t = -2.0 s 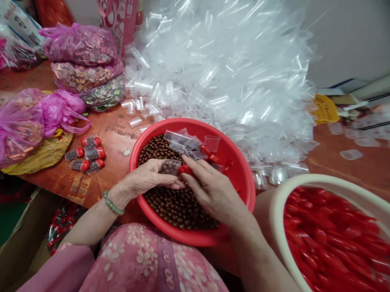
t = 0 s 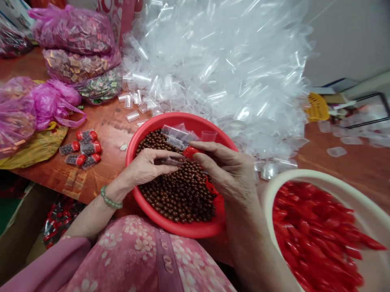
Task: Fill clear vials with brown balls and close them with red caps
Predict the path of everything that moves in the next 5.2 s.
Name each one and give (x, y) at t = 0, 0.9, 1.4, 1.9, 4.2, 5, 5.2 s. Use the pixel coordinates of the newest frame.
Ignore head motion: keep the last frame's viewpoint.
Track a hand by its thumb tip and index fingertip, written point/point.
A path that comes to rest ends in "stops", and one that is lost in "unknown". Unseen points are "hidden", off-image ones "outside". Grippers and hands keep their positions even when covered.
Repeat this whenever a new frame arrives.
clear plastic vial: (171, 162) (169, 161) (168, 160) (168, 162) hidden (108, 159) (108, 159)
red flip cap: (190, 152) (176, 151) (173, 150) (176, 154) (104, 146) (112, 152) (112, 152)
clear plastic vial: hidden hidden hidden hidden (192, 145) (184, 154) (181, 157)
left hand: (180, 172)/(188, 162) (182, 169)/(177, 168) (178, 166)/(174, 168) (175, 166)/(174, 168) (103, 142)/(105, 146) (158, 164)/(160, 161) (156, 163)/(160, 160)
right hand: (195, 152)/(190, 143) (176, 150)/(173, 143) (173, 150)/(173, 148) unknown

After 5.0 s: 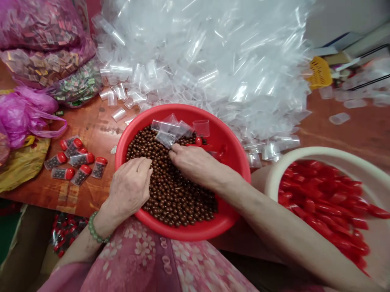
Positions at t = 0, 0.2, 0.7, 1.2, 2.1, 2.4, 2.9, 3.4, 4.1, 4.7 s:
clear plastic vial: (177, 156) (174, 160) (166, 172) (161, 170) (161, 165) (163, 167) (164, 170) (157, 172) (158, 173) (156, 169)
red flip cap: hidden hidden hidden hidden (223, 180) (218, 179) (213, 172) (212, 191) (190, 189) (179, 180)
left hand: (150, 171)/(152, 165) (148, 170)/(153, 165) (165, 183)/(166, 152) (165, 177)/(170, 164) (170, 171)/(169, 161) (173, 175)/(171, 165) (173, 179)/(174, 171) (175, 184)/(168, 173) (172, 187)/(167, 176) (171, 178)/(168, 172)
right hand: (178, 159)/(174, 162) (171, 173)/(162, 173) (170, 186)/(154, 168) (185, 184)/(171, 153) (229, 153)/(219, 149) (220, 183)/(218, 183) (217, 173)/(213, 167) (183, 174)/(186, 164) (164, 183)/(175, 179) (168, 150)/(170, 157)

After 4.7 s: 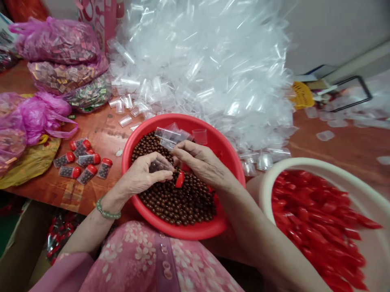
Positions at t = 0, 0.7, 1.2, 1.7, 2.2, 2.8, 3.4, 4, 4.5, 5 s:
clear plastic vial: (160, 167) (152, 161) (146, 157) (153, 159) (158, 159) (156, 162) (157, 163) (155, 165) (143, 169) (115, 176)
red flip cap: (182, 175) (171, 156) (170, 155) (171, 163) (162, 149) (159, 151) (159, 153) (156, 155) (144, 157) (118, 168)
left hand: (174, 175)/(171, 170) (164, 163)/(161, 159) (162, 157)/(154, 154) (168, 163)/(163, 159) (174, 169)/(171, 158) (172, 169)/(174, 161) (173, 165)/(166, 168) (169, 166)/(165, 173) (140, 148)/(147, 147) (80, 149)/(84, 152)
right hand: (172, 150)/(174, 158) (169, 152)/(169, 143) (172, 160)/(169, 149) (165, 169)/(162, 163) (162, 149)/(172, 150) (160, 153)/(168, 154) (151, 178)/(155, 147) (151, 174)/(152, 148) (143, 169)/(141, 146) (173, 151)/(172, 143)

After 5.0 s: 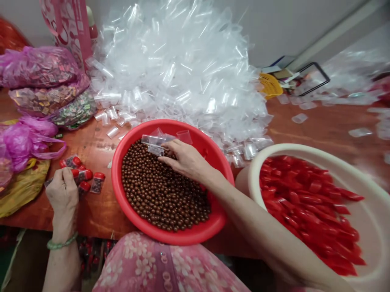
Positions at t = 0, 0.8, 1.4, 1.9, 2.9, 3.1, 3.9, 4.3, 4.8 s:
clear plastic vial: (107, 193) (59, 216) stops
red flip cap: (109, 184) (70, 209) stops
clear plastic vial: (156, 150) (156, 160) (162, 188) (145, 179) (150, 180) (150, 180) (144, 177) stops
red flip cap: hidden hidden hidden hidden (187, 156) (182, 160) (165, 171) (159, 175) (158, 180)
left hand: (69, 170)/(74, 172) (143, 178)/(143, 172) (148, 195)/(156, 183) (154, 184)/(157, 175) (164, 188)/(161, 180) (168, 186)/(164, 181) (163, 181)/(154, 175) (160, 179)/(150, 173) (163, 183)/(152, 178)
right hand: (161, 158)/(160, 150) (148, 169)/(152, 158) (153, 183)/(162, 183) (150, 180)/(156, 185) (186, 149)/(187, 140) (183, 152)/(182, 142) (163, 167)/(165, 162) (163, 174)/(152, 158) (160, 188)/(150, 174)

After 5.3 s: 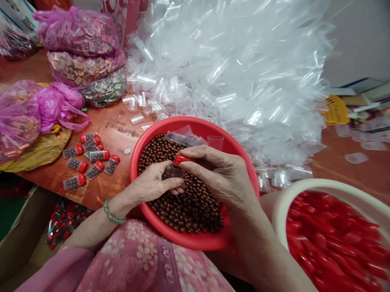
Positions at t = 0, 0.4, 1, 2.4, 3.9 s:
red flip cap: (181, 161) (195, 167) (176, 161) (172, 164) hidden
left hand: (194, 182)/(184, 177) (190, 179)/(183, 175) (192, 183)/(183, 179) (187, 179)/(178, 183) (103, 146)/(105, 149)
right hand: (179, 164)/(179, 157) (194, 170)/(193, 162) (175, 162)/(180, 159) (163, 183)/(166, 156) (217, 176)/(216, 166)

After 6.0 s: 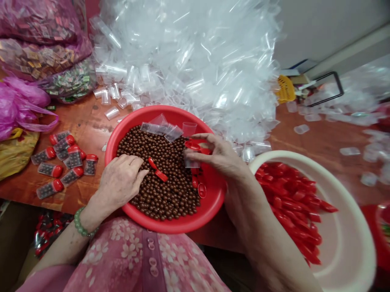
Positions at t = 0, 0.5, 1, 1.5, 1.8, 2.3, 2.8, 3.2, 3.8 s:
clear plastic vial: (192, 159) (210, 163) (172, 150) (167, 157) (172, 156) (162, 155) (147, 153) (152, 154) (147, 154)
left hand: (145, 171)/(141, 167) (146, 170)/(142, 166) (146, 170)/(142, 166) (147, 171)/(143, 167) (148, 171)/(144, 168) (144, 168)/(144, 167) (151, 164)/(150, 145) (160, 162)/(158, 142) (157, 158)/(156, 151)
right hand: (186, 153)/(188, 139) (202, 160)/(202, 139) (172, 146)/(172, 145) (165, 162)/(159, 154) (169, 168)/(169, 160) (158, 163)/(159, 160) (147, 162)/(145, 148) (151, 165)/(144, 149) (162, 160)/(161, 149)

